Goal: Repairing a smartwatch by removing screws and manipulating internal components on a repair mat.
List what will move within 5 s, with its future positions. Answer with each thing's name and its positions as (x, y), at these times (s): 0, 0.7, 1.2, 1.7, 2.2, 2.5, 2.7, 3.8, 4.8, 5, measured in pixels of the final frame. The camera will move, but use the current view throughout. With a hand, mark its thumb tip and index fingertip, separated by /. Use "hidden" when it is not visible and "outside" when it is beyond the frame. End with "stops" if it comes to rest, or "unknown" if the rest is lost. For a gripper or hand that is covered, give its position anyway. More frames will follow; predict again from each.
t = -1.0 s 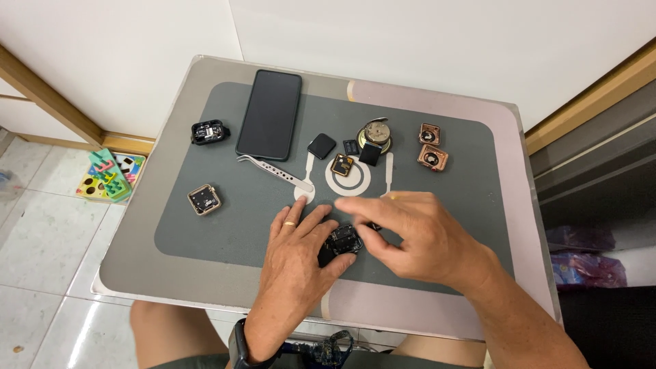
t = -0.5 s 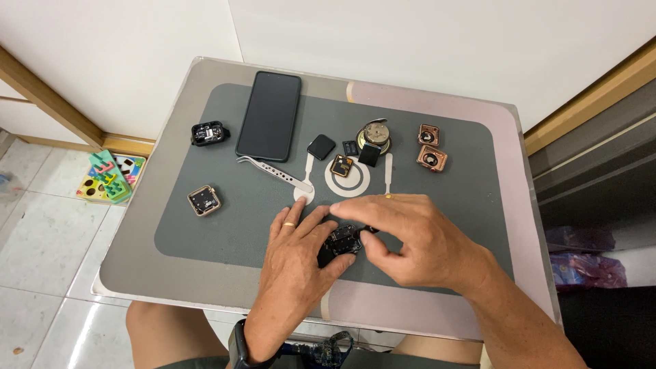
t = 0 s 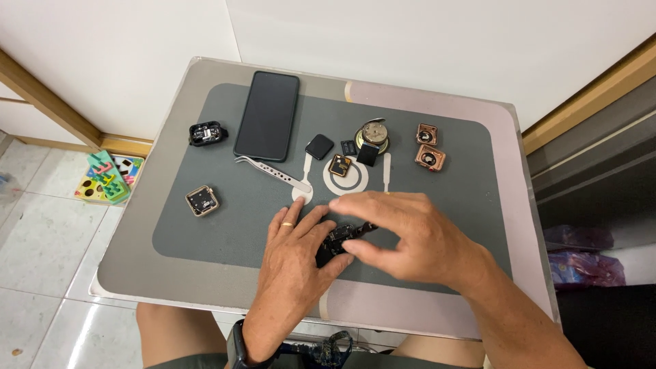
right hand: (347, 242)/(336, 208) (358, 224)/(340, 204) (366, 227)/(337, 207) (368, 226)/(338, 203) (360, 220)/(344, 201) (367, 218)/(343, 198) (355, 228)/(339, 201) (356, 224)/(340, 201) (362, 211)/(348, 201) (373, 220)/(345, 202)

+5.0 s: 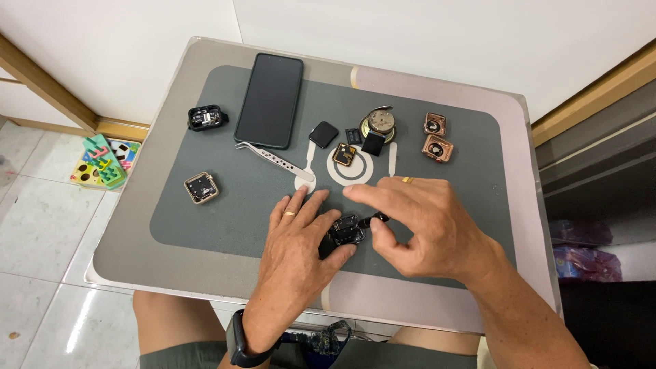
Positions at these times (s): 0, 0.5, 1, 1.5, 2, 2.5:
right hand: (380, 211)/(351, 192) (369, 201)/(358, 192) (374, 212)/(344, 195) (369, 206)/(346, 192) stops

